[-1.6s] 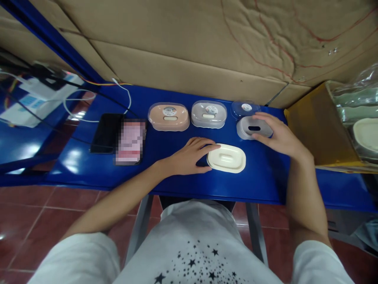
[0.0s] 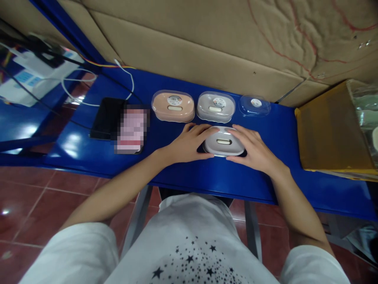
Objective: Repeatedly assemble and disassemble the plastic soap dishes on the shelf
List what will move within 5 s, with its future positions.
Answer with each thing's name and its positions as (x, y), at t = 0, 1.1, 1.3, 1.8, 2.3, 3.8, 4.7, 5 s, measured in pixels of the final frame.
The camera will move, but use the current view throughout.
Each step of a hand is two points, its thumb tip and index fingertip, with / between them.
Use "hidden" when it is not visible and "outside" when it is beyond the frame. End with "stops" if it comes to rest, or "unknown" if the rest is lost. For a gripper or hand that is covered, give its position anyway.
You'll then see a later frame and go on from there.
clear soap dish lid with sticker: (255, 105) (250, 115) (249, 115) (250, 122) (250, 121) (247, 122) (235, 131) (242, 128)
left hand: (213, 155)/(219, 131) (208, 155)/(218, 128) (213, 154)/(219, 126) (213, 155)/(217, 127) (211, 156)/(217, 126) (216, 155)/(220, 122) (215, 155)/(217, 122) (214, 156)/(217, 124)
right hand: (228, 157)/(226, 130) (244, 131)/(250, 112) (245, 133)/(252, 111) (246, 135)/(252, 113) (246, 135)/(250, 113) (242, 138)/(247, 112) (233, 145)/(234, 120) (241, 142)/(240, 118)

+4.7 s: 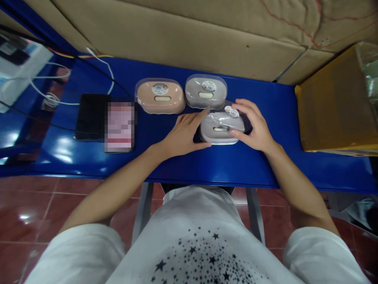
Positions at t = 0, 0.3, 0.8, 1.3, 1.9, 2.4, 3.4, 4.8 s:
light grey slotted soap dish tray: (221, 129) (221, 129) (222, 129) (222, 129) (222, 129) (220, 129) (221, 130) (220, 139)
clear soap dish lid with sticker: (230, 118) (236, 112) (255, 100) stops
cream soap dish base: (220, 132) (221, 132) (221, 132) (221, 131) (222, 131) (221, 131) (220, 132) (220, 141)
left hand: (211, 145)/(211, 110) (210, 147)/(211, 112) (208, 146)/(214, 115) (208, 144)/(215, 116) (209, 144)/(214, 119) (212, 146)/(208, 103) (210, 148)/(212, 114) (209, 160)/(211, 125)
right hand: (229, 133)/(228, 105) (237, 128)/(234, 102) (251, 113)/(259, 94) (230, 151)/(224, 117) (228, 146)/(220, 122) (225, 147)/(221, 117) (231, 150)/(227, 113) (231, 159)/(224, 125)

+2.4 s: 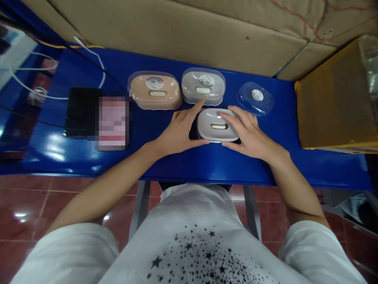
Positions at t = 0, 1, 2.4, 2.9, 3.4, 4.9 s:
light grey slotted soap dish tray: (218, 125) (219, 127) (218, 137) (218, 138) (216, 141) (215, 132)
clear soap dish lid with sticker: (256, 99) (256, 99) (256, 99) (256, 99) (256, 99) (215, 128)
cream soap dish base: (219, 128) (218, 129) (217, 138) (217, 142) (217, 142) hidden
left hand: (209, 143)/(206, 99) (207, 146)/(210, 110) (207, 157)/(209, 122) (206, 159)/(211, 122) (203, 158)/(211, 126) (204, 151)/(204, 118)
right hand: (223, 145)/(219, 114) (229, 147)/(225, 109) (229, 157)/(222, 122) (229, 161)/(222, 123) (224, 161)/(216, 126) (222, 149)/(219, 114)

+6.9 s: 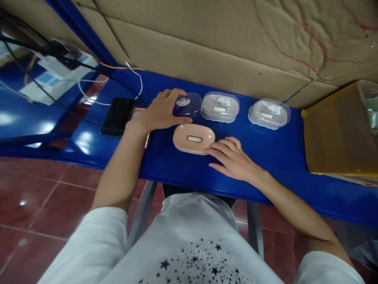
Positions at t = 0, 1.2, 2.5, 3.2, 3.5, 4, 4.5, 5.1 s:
pink slotted soap dish tray: (194, 139) (207, 137) hidden (179, 128) stops
light grey slotted soap dish tray: (220, 109) (220, 109) (220, 109) (226, 131) (225, 136) (223, 137) (224, 123) (223, 124)
clear soap dish lid with sticker: (221, 103) (221, 103) (221, 103) (228, 107) (223, 104) stops
cream soap dish base: (194, 140) (175, 150) stops
cream soap dish base: hidden hidden hidden (224, 132) (224, 137) (225, 145) (226, 152) (226, 156)
left hand: (191, 121)/(186, 97) (201, 151)/(211, 128) unknown
right hand: (211, 164)/(204, 151) (228, 157)/(223, 144) (205, 143)/(196, 130) (228, 116)/(227, 99) (225, 114)/(223, 102) (220, 147)/(219, 140) (226, 133)/(223, 127) unknown

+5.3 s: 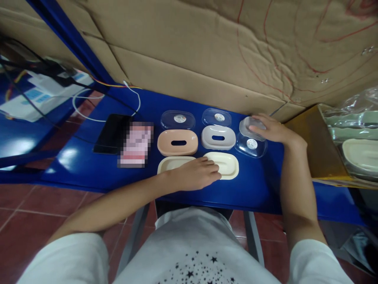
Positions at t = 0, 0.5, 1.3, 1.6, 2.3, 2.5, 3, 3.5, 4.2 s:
light grey slotted soap dish tray: (253, 129) (253, 136) (256, 136) (256, 136) (256, 136) (256, 136) (256, 136) (255, 148) (262, 152)
clear soap dish lid with sticker: (251, 145) (252, 159) (251, 116) (247, 120) (244, 116) (245, 120) stops
left hand: (214, 177)/(213, 179) (215, 177)/(214, 179) (213, 179)/(215, 177) (213, 179)/(214, 176) (212, 179)/(215, 177) (212, 179)/(215, 176) (206, 177)/(214, 178) (206, 175)/(211, 175) (206, 171)/(213, 171)
right hand: (248, 130)/(249, 121) (249, 155)/(245, 139) (244, 128)/(240, 110) (243, 131)/(236, 120) (241, 124)/(234, 114) (241, 123)/(235, 114) (246, 127)/(239, 120) (252, 163)/(250, 144) (260, 165)/(257, 152)

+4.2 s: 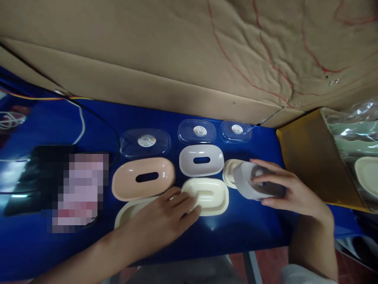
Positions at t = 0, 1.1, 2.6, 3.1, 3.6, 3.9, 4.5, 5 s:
pink slotted soap dish tray: (144, 178) (144, 178) (138, 186) (137, 225) (144, 227) (146, 228) (149, 212) (147, 214)
light grey slotted soap dish tray: (259, 181) (240, 164) stops
cream soap dish base: (233, 174) (242, 201) (236, 219) stops
cream soap dish base: (135, 213) (135, 213) (139, 227) (142, 226) (148, 224) (150, 225) (153, 209) (151, 210)
left hand: (188, 214)/(198, 212) (192, 221)/(204, 213) (138, 218)/(105, 192) (138, 253)/(101, 212) (145, 251)/(119, 216) (145, 246)/(123, 219) (146, 230)/(131, 205) (147, 236)/(131, 207)
right hand: (257, 194)/(252, 177) (236, 206)/(226, 183) (177, 194)/(162, 198) (178, 229)/(164, 220) (176, 228)/(163, 206) (176, 230)/(162, 209) (176, 220)/(165, 207) (176, 220)/(167, 205)

